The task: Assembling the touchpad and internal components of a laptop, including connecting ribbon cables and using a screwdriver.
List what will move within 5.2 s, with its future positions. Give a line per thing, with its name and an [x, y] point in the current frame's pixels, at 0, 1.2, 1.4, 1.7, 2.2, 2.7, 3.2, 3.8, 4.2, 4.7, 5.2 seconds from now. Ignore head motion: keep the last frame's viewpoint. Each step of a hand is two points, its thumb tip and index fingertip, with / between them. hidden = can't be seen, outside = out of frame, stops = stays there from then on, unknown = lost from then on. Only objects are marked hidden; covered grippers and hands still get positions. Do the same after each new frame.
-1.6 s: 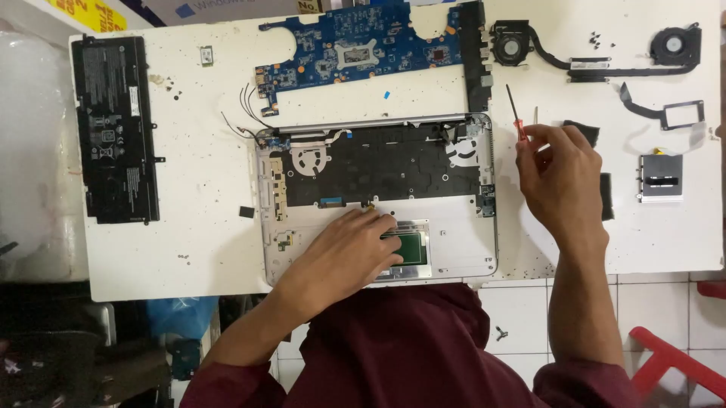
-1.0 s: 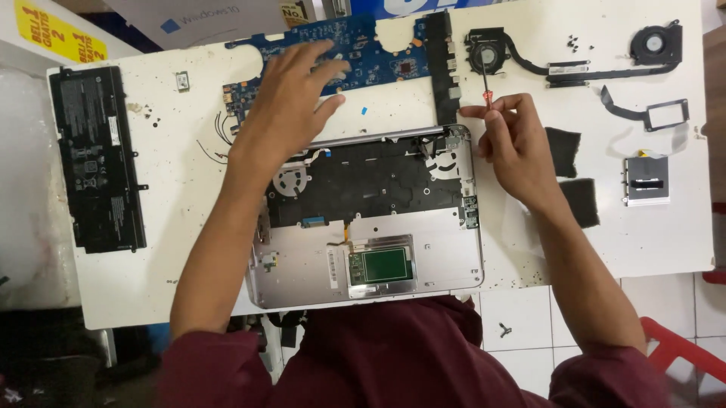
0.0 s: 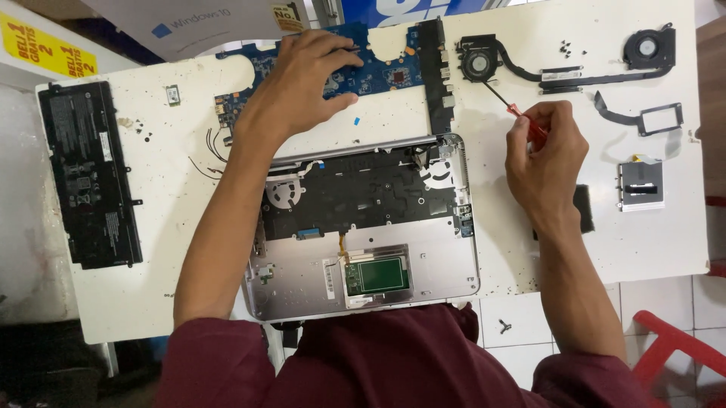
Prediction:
red-handled screwdriver: [517, 112] [502, 9] [505, 29] [594, 67] [487, 153] [477, 155] stops
thin black precision screwdriver: [505, 159] [505, 159] [505, 159] [505, 159] [505, 159] [507, 144] [482, 151] [383, 183] [255, 268] [128, 400] [149, 388]
left hand: [355, 98]/[359, 64] [356, 114]/[367, 87] [359, 126]/[364, 106] [355, 153]/[362, 145] [324, 147]/[328, 136] [296, 129]/[300, 121] [268, 119]/[274, 112] [326, 168]/[331, 163] [144, 292]/[138, 279] [129, 307]/[128, 303] [113, 312]/[117, 313]
right hand: [525, 118]/[529, 122] [514, 13]/[509, 6] [524, 25]/[520, 23] [634, 38]/[607, 57] [473, 131]/[493, 142] [515, 148]/[539, 156] [514, 148]/[526, 162] [472, 159]/[474, 172] [411, 208]/[414, 218] [310, 319]/[302, 313] [325, 304]/[317, 295]

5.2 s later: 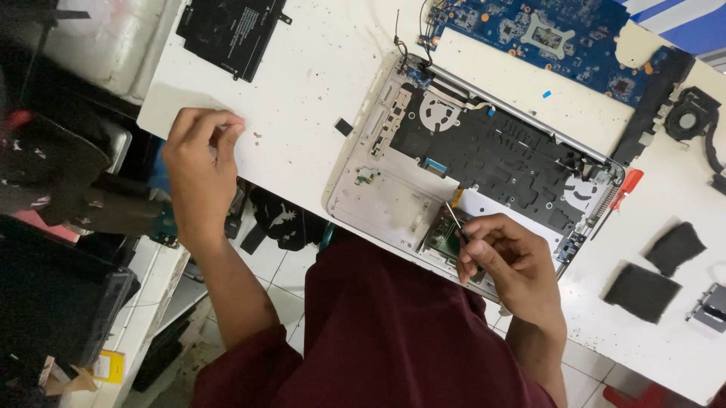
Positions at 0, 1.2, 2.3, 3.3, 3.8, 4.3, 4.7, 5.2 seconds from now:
thin black precision screwdriver: [463, 230] [617, 235] [637, 245] [722, 298] outside outside outside outside
left hand: [240, 119]/[241, 122] [513, 215]/[518, 215] [519, 220]/[527, 220] [564, 243]/[565, 244] [585, 292]/[577, 291] [600, 287]/[600, 283] [583, 266]/[581, 260] [599, 284]/[592, 276]
right hand: [468, 246]/[460, 234] [571, 249]/[557, 237] [580, 253]/[560, 240] [613, 294]/[596, 281] [645, 361]/[627, 335] [673, 347]/[657, 326] [658, 319]/[654, 304] [660, 333]/[653, 316]

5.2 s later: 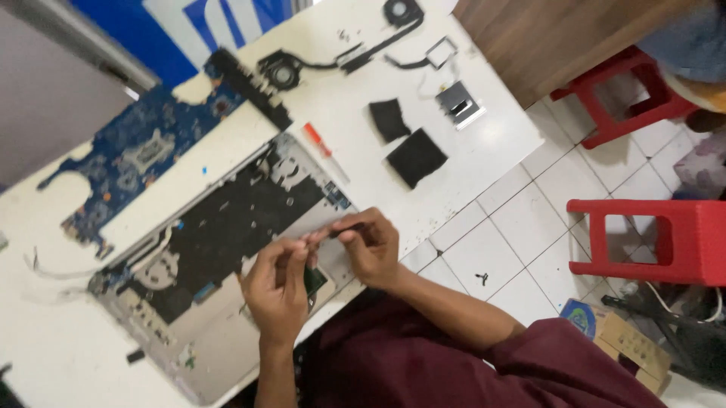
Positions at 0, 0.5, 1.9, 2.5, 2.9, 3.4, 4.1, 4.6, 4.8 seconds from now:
thin black precision screwdriver: [336, 233] [341, 272] [329, 298] [330, 295] [334, 285] [349, 274] [347, 282] [344, 290] [342, 290]
left hand: [301, 252]/[303, 246] [313, 280]/[314, 278] [324, 306]/[312, 283] [315, 311]/[308, 284] [293, 304]/[291, 292] [319, 301]/[316, 306] [313, 309]/[305, 300] [304, 316]/[307, 302] [307, 314]/[311, 306]
right hand: [346, 237]/[337, 230] [348, 275]/[346, 263] [324, 299]/[319, 305] [320, 300]/[316, 303] [334, 283]/[328, 281] [344, 279]/[340, 277] [335, 298]/[333, 280] [334, 304]/[330, 287] [338, 302]/[332, 290]

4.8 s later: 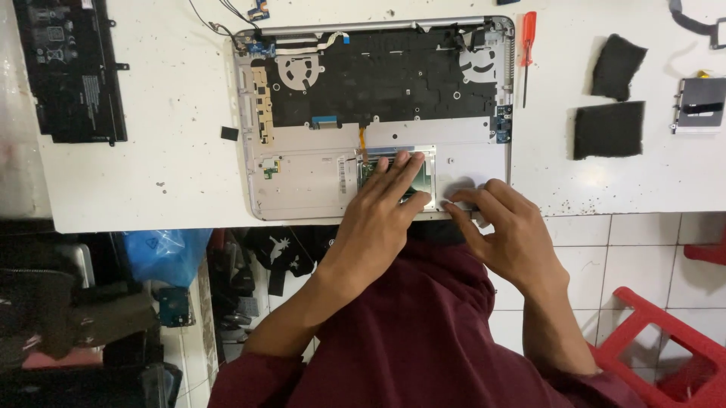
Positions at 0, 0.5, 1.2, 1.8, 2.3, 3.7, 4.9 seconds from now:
thin black precision screwdriver: [463, 205] [455, 212] [452, 207] [487, 198] [467, 210] [451, 214] [443, 216]
right hand: [450, 213]/[453, 199] [442, 215]/[437, 206] [435, 212]/[432, 202] [495, 204]/[467, 192] [452, 215]/[448, 201] [424, 214]/[428, 198] [439, 216]/[447, 218]

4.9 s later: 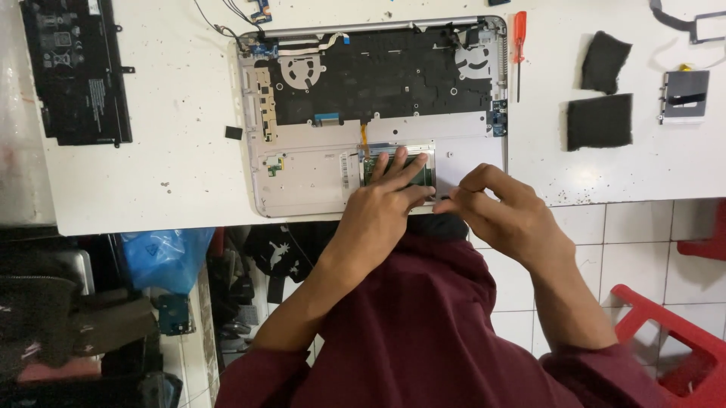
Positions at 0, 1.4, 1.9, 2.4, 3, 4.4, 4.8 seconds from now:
right hand: [443, 199]/[451, 201] [474, 191]/[455, 202] [467, 198]/[462, 219] [465, 208]/[439, 203] [446, 207]/[468, 209] [430, 208]/[466, 209] [441, 185]/[484, 196]

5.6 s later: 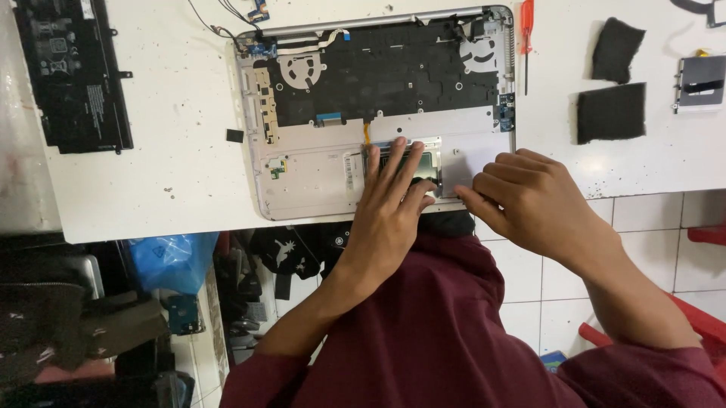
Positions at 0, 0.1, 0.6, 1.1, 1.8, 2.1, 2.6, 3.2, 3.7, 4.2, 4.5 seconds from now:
thin black precision screwdriver: hidden hidden hidden hidden hidden hidden hidden [440, 206] [454, 208] [452, 206] [466, 189]
right hand: [458, 190]/[497, 204] [456, 188]/[496, 202] [451, 190]/[485, 202] [455, 189]/[485, 202] [463, 183]/[496, 199] [457, 188]/[489, 202] [455, 187]/[488, 201] [456, 203]/[438, 199] [448, 207]/[458, 203] [448, 200]/[447, 189] [465, 191]/[485, 174]

